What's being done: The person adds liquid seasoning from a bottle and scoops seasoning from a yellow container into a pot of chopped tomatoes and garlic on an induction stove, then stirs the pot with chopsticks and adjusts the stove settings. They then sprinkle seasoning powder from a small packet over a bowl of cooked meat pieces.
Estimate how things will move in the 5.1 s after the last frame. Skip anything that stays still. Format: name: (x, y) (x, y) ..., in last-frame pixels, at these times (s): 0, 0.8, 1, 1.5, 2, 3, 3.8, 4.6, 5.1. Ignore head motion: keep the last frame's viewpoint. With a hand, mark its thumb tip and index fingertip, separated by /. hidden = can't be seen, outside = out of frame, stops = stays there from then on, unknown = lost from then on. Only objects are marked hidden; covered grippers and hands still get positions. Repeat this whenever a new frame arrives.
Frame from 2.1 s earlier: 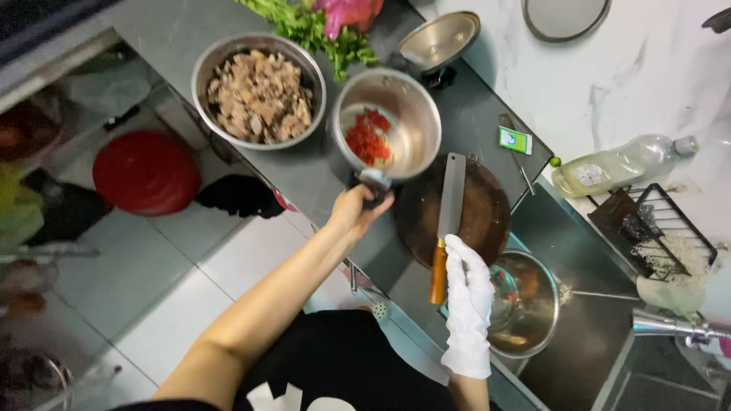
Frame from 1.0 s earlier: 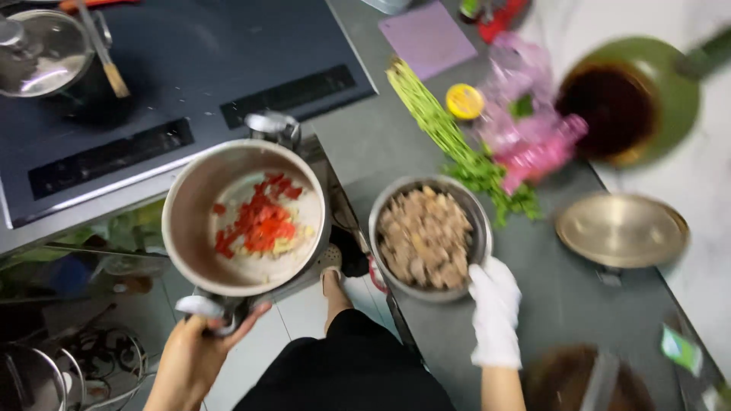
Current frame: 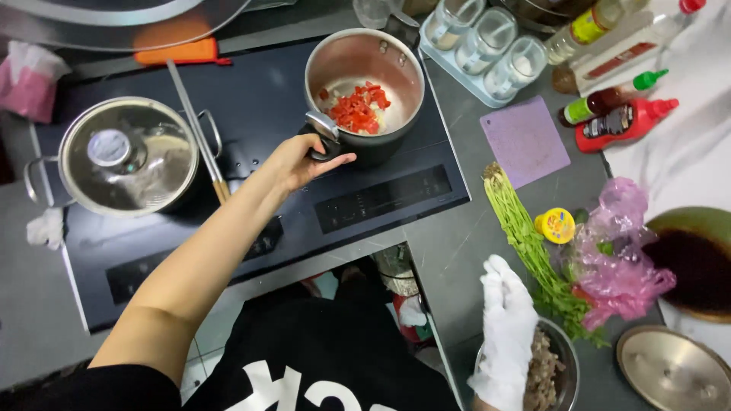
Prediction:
clear bottle with red label: (623, 54) (623, 54) (623, 54) (623, 54) (616, 46) (465, 159) (453, 129) (471, 93) (473, 69)
red bottle cap: (692, 5) (692, 5) (692, 5) (692, 5) (679, 12) (407, 123) (361, 108) (303, 131) (290, 136)
left hand: (322, 149)/(334, 136) (292, 113)/(302, 122) (292, 109)/(300, 121) (259, 113)/(243, 99) (262, 102)/(243, 96) (404, 138)/(387, 131) (352, 103)/(357, 119) (288, 137)/(300, 131) (276, 148)/(284, 141)
right hand: (489, 275)/(493, 259) (575, 140)/(580, 132) (588, 132)/(595, 126) (580, 64)/(610, 69) (588, 36)/(626, 48) (458, 184)/(471, 129) (454, 157)/(455, 94) (471, 124)/(463, 62) (469, 104)/(460, 37)

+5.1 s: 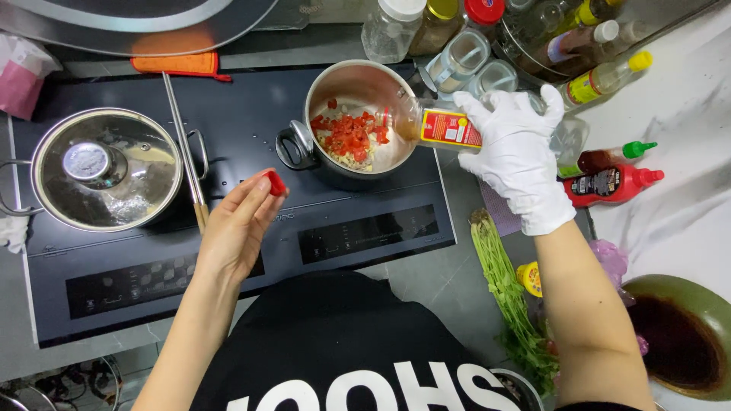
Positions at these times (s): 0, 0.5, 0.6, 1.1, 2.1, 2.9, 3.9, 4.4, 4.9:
clear bottle with red label: (468, 130) (430, 167) (430, 172) (448, 193) (614, 152) (612, 134) stops
red bottle cap: (274, 183) (332, 140) (357, 132) (386, 143) (669, 136) hidden hidden hidden hidden
small yellow tub: (529, 277) (529, 277) (529, 277) (529, 277) (529, 277) (529, 277) (431, 245) (418, 257) (435, 230)
round yellow lid: (535, 279) (535, 279) (535, 279) (535, 279) (535, 279) (535, 279) (441, 250) (427, 260) (449, 236)
left hand: (260, 184)/(271, 175) (319, 129)/(328, 129) (344, 121)/(347, 124) (390, 155)/(401, 111) (504, 188)/(516, 139) (470, 211)/(478, 188) (477, 231)/(482, 254) (468, 250)/(469, 267) (479, 213)/(475, 226)
right hand: (461, 162)/(459, 98) (415, 202)/(432, 135) (413, 207)/(431, 143) (426, 219)/(452, 163) (577, 150)/(627, 153) (532, 189)/(547, 179) (479, 266)/(516, 234) (482, 291)/(472, 275) (495, 265)/(527, 219)

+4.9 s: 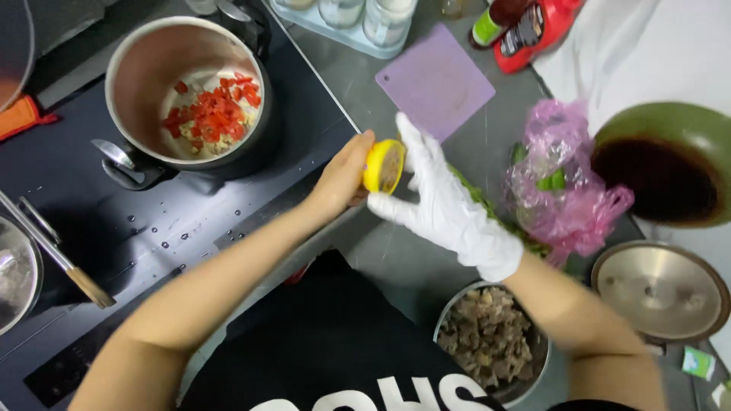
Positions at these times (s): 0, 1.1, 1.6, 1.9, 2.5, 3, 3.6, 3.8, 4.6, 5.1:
small yellow tub: (375, 167) (364, 167) (363, 167) (364, 185) (352, 136) (341, 179) (353, 138) (344, 127) (346, 137) (338, 136)
round yellow lid: (389, 167) (368, 163) (367, 165) (369, 181) (356, 119) (342, 178) (353, 141) (347, 128) (347, 143) (404, 126)
left hand: (369, 140)/(380, 154) (350, 135)/(360, 161) (340, 122)/(359, 152) (368, 149)/(365, 194) (326, 124)/(322, 112) (319, 133)/(329, 183) (307, 109)/(326, 120) (299, 110)/(306, 110) (312, 120)/(324, 120) (269, 96)/(314, 109)
right hand: (371, 204)/(391, 131) (353, 201)/(336, 138) (363, 176)/(324, 139) (352, 194)/(333, 195) (346, 119)/(339, 98) (306, 219)/(279, 168) (335, 172)/(335, 97) (327, 159)/(350, 86) (337, 157)/(335, 119) (438, 107)/(393, 87)

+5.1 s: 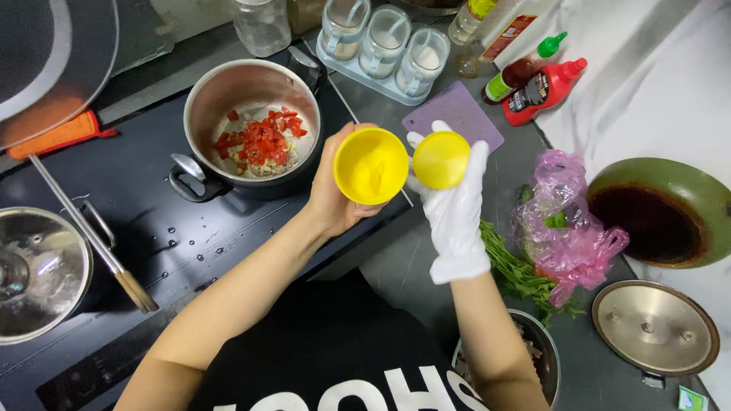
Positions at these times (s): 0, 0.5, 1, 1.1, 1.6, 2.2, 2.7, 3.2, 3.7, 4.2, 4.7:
small yellow tub: (370, 167) (327, 176) (48, 361) (32, 367) (76, 285) (172, 266) (191, 259) (200, 228) (196, 219) stops
round yellow lid: (441, 160) (422, 151) (408, 174) stops
long metal chopsticks with wooden handles: (91, 234) (91, 234) (91, 234) (90, 237) (256, 173) (344, 289) (345, 325) (357, 295) (353, 311) (363, 327) (376, 271)
left hand: (344, 127)/(380, 139) (290, 142)/(338, 163) outside/(72, 322) outside/(57, 329) (13, 271)/(78, 260) (112, 238)/(165, 230) (124, 237)/(173, 224) (133, 223)/(171, 199) (121, 216)/(174, 192) (106, 198)/(179, 178) (105, 205)/(178, 182)
right hand: (481, 145)/(437, 127) (400, 157)/(432, 142) (171, 299)/(112, 297) (144, 301)/(93, 311) (254, 189)/(247, 192) (288, 294)/(279, 289) (287, 339)/(277, 331) (302, 320)/(297, 298) (297, 328)/(296, 300) (307, 367)/(312, 343) (351, 293)/(349, 278)

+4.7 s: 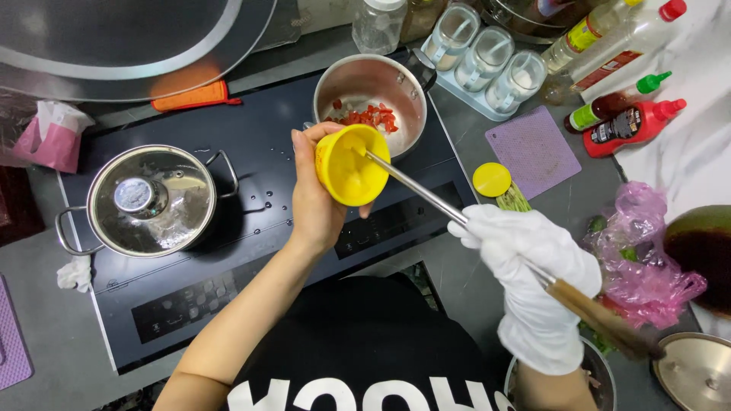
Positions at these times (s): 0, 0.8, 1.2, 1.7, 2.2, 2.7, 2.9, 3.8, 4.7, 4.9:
small yellow tub: (353, 164) (303, 185) (307, 189) (311, 173) (329, 170) (302, 160) (307, 152) (323, 138) (329, 144) (330, 147)
long metal chopsticks with wooden handles: (497, 240) (444, 126) (406, 108) (475, 112) (468, 196) (442, 208) (437, 201) (451, 196) (467, 195) (462, 193)
left hand: (293, 137)/(342, 132) (273, 163)/(311, 176) (271, 161)/(319, 170) (266, 151)/(309, 150) (283, 140)/(332, 138) (240, 152)/(286, 122) (245, 149)/(288, 117) (276, 143)/(295, 112) (274, 142)/(307, 120) (274, 140)/(309, 119)
right hand: (494, 243)/(486, 233) (448, 114)/(438, 109) (398, 92)/(396, 94) (499, 108)/(490, 103) (477, 177)/(454, 180) (457, 194)/(437, 195) (462, 190)/(437, 190) (481, 185)/(456, 180) (483, 183)/(459, 175) (476, 180)/(453, 174)

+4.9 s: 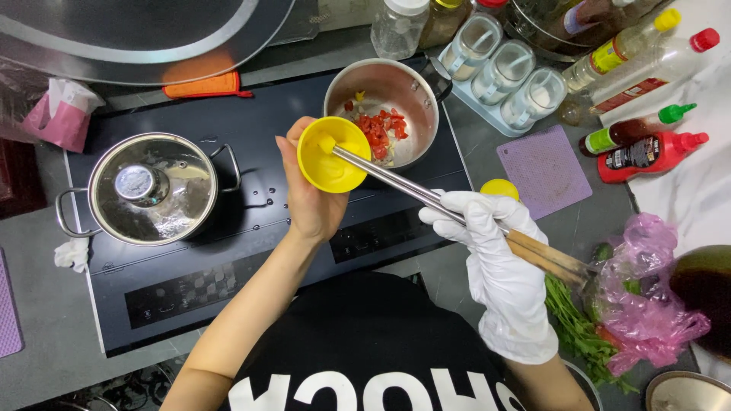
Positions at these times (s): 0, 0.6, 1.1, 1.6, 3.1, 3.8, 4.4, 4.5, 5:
small yellow tub: (333, 154) (297, 160) (288, 172) (289, 167) (292, 165) (288, 160) (307, 156) (312, 159) (314, 160)
long metal chopsticks with wooden handles: (463, 218) (484, 150) (409, 101) (406, 96) (439, 144) (476, 142) (451, 170) (452, 173) (454, 185)
left hand: (276, 142)/(315, 123) (250, 145)/(297, 134) (242, 157)/(277, 151) (248, 151)/(277, 147) (252, 146)/(282, 144) (245, 143)/(278, 139) (253, 125)/(302, 125) (256, 126)/(306, 125) (258, 124)/(313, 126)
right hand: (479, 206)/(456, 195) (507, 147)/(495, 140) (408, 105)/(403, 93) (405, 100)/(400, 89) (443, 152)/(444, 137) (480, 149)/(475, 148) (475, 168)/(462, 166) (471, 167)/(458, 160) (472, 180)/(457, 177)

